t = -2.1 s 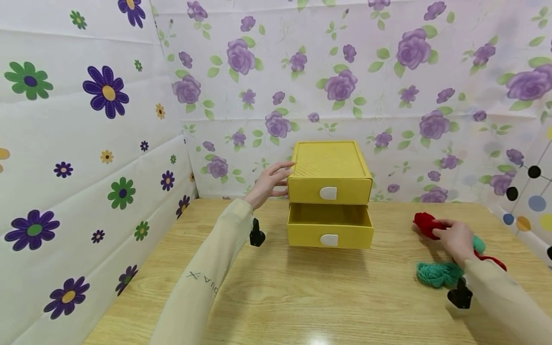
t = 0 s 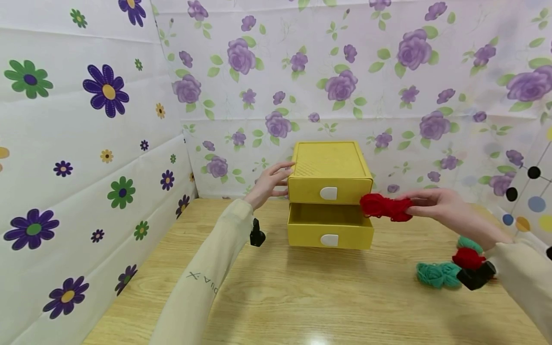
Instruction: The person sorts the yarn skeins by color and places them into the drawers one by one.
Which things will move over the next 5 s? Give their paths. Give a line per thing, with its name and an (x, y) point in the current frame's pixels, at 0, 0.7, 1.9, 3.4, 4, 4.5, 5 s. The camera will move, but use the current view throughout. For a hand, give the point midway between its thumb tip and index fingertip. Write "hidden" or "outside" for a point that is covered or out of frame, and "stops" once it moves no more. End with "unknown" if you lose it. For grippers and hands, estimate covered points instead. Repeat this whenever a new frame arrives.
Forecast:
red yarn skein: (386, 207) (347, 204) (315, 207) (318, 220) stops
right hand: (395, 203) (355, 200) (321, 203) (364, 201) (411, 208) (446, 222) (460, 237)

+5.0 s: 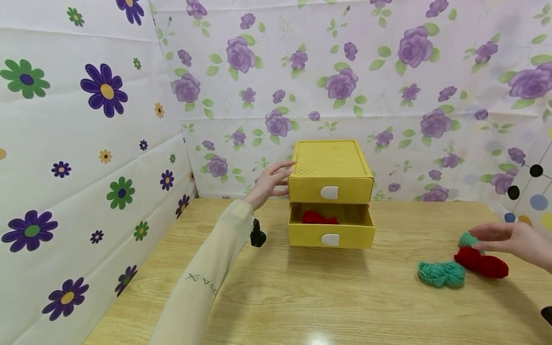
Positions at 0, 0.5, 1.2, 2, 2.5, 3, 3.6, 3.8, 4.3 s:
red yarn skein: (481, 263) (481, 263) (480, 264) (465, 244) (446, 234) (418, 223) (379, 211) (366, 209) (352, 210)
right hand: (462, 236) (466, 252) (472, 261) (456, 240) (440, 229) (412, 219) (378, 208) (365, 207) (351, 209)

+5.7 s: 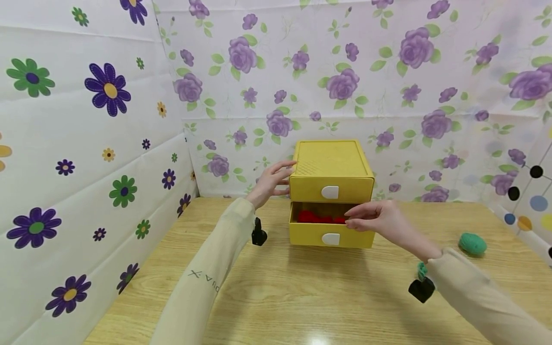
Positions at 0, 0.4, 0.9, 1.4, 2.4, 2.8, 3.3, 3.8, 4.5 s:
yellow drawer with white handle: (331, 234) (331, 234) (331, 234) (331, 234) (330, 221) (329, 216) stops
right hand: (344, 219) (340, 230) (338, 237) (335, 238) (332, 224) (331, 218) (330, 215) (332, 220) (330, 233)

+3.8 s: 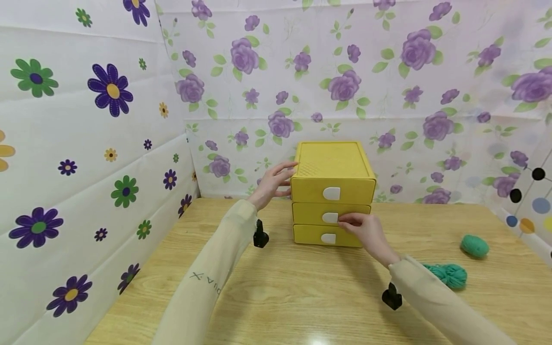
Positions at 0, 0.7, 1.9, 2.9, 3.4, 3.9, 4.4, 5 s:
yellow drawer with white handle: (329, 236) (329, 236) (328, 244) (330, 257) stops
right hand: (334, 221) (331, 234) (330, 244) (332, 258) (333, 259) (341, 255) (376, 244) (416, 238)

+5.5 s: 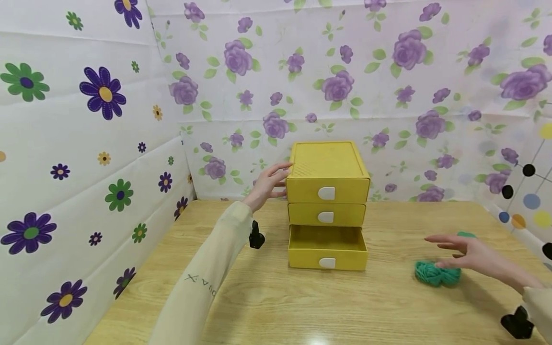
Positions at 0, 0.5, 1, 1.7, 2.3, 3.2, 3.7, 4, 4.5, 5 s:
loose teal yarn skein: (437, 273) (437, 273) (437, 273) (425, 257) (396, 238) (351, 227) (326, 226) (317, 226) (311, 228) (316, 247)

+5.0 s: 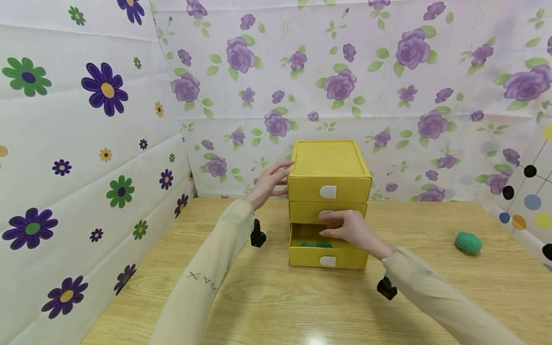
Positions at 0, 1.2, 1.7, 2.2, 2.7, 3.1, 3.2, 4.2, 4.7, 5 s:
right hand: (316, 225) (356, 227) (371, 225) (395, 218) (417, 216) (436, 215) (438, 216) (456, 225) (455, 231) (452, 232)

